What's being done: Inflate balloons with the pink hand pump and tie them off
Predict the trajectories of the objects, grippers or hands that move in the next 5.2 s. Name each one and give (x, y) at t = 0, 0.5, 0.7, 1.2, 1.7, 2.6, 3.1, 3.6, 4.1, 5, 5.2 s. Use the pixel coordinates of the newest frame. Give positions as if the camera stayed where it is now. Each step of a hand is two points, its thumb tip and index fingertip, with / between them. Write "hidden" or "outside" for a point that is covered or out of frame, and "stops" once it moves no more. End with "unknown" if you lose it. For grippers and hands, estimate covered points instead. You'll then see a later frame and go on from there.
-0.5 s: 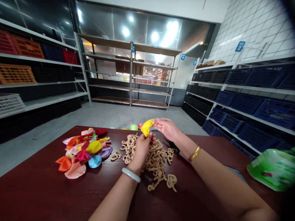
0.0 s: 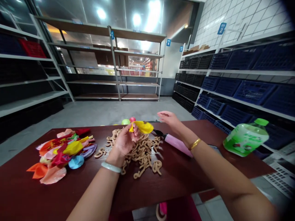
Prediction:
yellow balloon: (143, 127) (124, 123) (116, 122) (119, 124) (128, 125) (95, 134) (117, 124) (85, 124) (112, 120) (113, 122) (110, 119)
pink hand pump: (174, 142) (173, 134) (158, 130) (149, 136) (151, 136) (154, 135) (153, 137) (154, 139) (151, 141) stops
left hand: (134, 125)/(135, 127) (121, 121)/(123, 117) (115, 122)/(116, 119) (123, 121)/(125, 120) (136, 124)/(137, 124) (114, 120)/(114, 122) (139, 126)/(139, 128) (107, 120)/(109, 124) (137, 126)/(138, 131) (137, 126)/(137, 131) (134, 124)/(133, 128)
right hand: (159, 115)/(158, 115) (172, 140)/(174, 134) (155, 136)/(158, 127) (145, 142)/(149, 134) (149, 142)/(152, 135) (153, 140)/(154, 133) (150, 141)/(153, 137) (150, 146)/(153, 140) (145, 149)/(145, 139) (145, 149)/(146, 140) (145, 148)/(145, 137)

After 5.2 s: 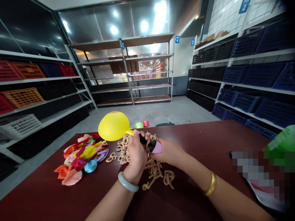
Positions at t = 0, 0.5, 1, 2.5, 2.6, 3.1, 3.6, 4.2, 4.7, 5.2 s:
yellow balloon: (114, 126) (90, 133) (110, 135) (91, 144) (96, 139) (108, 143) (97, 146) (99, 141) (93, 142) (103, 146)
pink hand pump: (157, 147) (162, 149) (158, 147) (162, 144) (161, 146) (159, 147) (162, 145) (160, 145) (162, 146) (159, 147)
left hand: (138, 130)/(138, 134) (117, 127)/(117, 132) (140, 132)/(140, 137) (118, 129)/(119, 133) (127, 130)/(127, 134) (136, 131)/(137, 135) (124, 129)/(124, 134) (130, 129)/(131, 134) (127, 131)/(129, 135) (135, 131)/(138, 136)
right hand: (153, 156)/(153, 143) (158, 158)/(159, 149) (154, 151)/(157, 143) (160, 149)/(164, 142) (160, 150)/(163, 143) (155, 150)/(160, 144) (159, 150)/(164, 143) (155, 150)/(160, 142) (159, 150)/(164, 143) (155, 150)/(160, 144)

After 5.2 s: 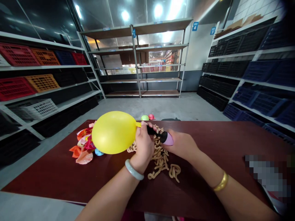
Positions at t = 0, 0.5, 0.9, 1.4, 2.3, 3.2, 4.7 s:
yellow balloon: (114, 132) (106, 124) (125, 122) (96, 118) (95, 113) (90, 113) (116, 122)
left hand: (146, 121)/(148, 126) (135, 119)/(137, 123) (150, 123)/(152, 127) (126, 115)/(128, 120) (123, 114)/(125, 118) (127, 114)/(129, 118) (150, 123)/(152, 127)
right hand: (163, 143)/(168, 137) (167, 144)/(172, 139) (162, 146)/(165, 137) (169, 144)/(174, 138) (169, 149)/(169, 143) (165, 142)/(170, 133) (165, 142)/(170, 134)

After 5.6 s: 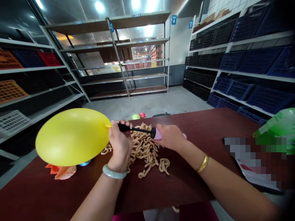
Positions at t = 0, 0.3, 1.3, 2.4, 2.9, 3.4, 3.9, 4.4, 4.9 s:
yellow balloon: (73, 137) (92, 130) (79, 132) (69, 137) (101, 123) (87, 127) (95, 107) (106, 103) (100, 94)
pink hand pump: (158, 134) (157, 136) (154, 136) (157, 136) (157, 137) (168, 124) (177, 127) (182, 134) (182, 134)
left hand: (116, 120)/(120, 124) (135, 124)/(139, 128) (125, 122)/(128, 125) (103, 118)/(106, 122) (137, 124)/(141, 125) (114, 121)/(115, 126) (117, 119)/(118, 125) (123, 119)/(124, 120) (122, 119)/(123, 122)
right hand: (153, 139)/(158, 130) (151, 140)/(156, 132) (152, 140)/(158, 132) (154, 140)/(158, 131) (150, 142)/(148, 126) (164, 126)/(165, 119) (173, 131)/(178, 124) (153, 134)/(151, 133) (141, 110)/(140, 112)

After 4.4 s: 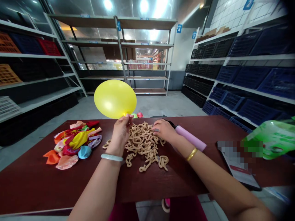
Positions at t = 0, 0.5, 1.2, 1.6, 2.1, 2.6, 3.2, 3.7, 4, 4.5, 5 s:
yellow balloon: (115, 99) (112, 90) (123, 95) (134, 99) (107, 96) (122, 95) (141, 100) (143, 98) (140, 101) (137, 97) (138, 96)
tan piece of string: hidden (150, 120) (133, 118) (109, 107) (131, 118) (127, 118) (136, 121) (144, 124) stops
left hand: (130, 115)/(130, 117) (129, 115)/(129, 118) (132, 116)/(131, 122) (138, 120)/(135, 124) (132, 116)/(131, 121) (130, 117)/(127, 120) (137, 118)/(140, 123) (145, 124)/(148, 125) (146, 125)/(148, 128) stops
right hand: (154, 133)/(152, 131) (149, 108)/(147, 110) (135, 115)/(136, 117) (116, 111)/(111, 105) (132, 121)/(132, 121) (127, 118)/(129, 119) (138, 127)/(136, 129) (146, 125)/(147, 123) stops

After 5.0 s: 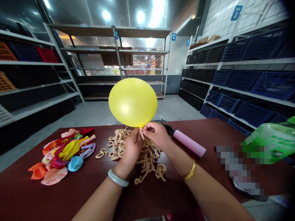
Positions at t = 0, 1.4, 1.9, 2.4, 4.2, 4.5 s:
tan piece of string: (142, 133) (153, 134) (144, 130) hidden hidden hidden
pale pink balloon: (90, 139) (90, 139) (90, 139) (90, 139) (90, 139) (97, 127)
left hand: (143, 132)/(145, 134) (149, 132)/(151, 138) (144, 130)/(147, 133) (136, 127)/(139, 128) (110, 127)/(111, 124) (105, 130)/(107, 126)
right hand: (144, 131)/(144, 131) (154, 121)/(156, 121) (144, 128)/(144, 129) unknown

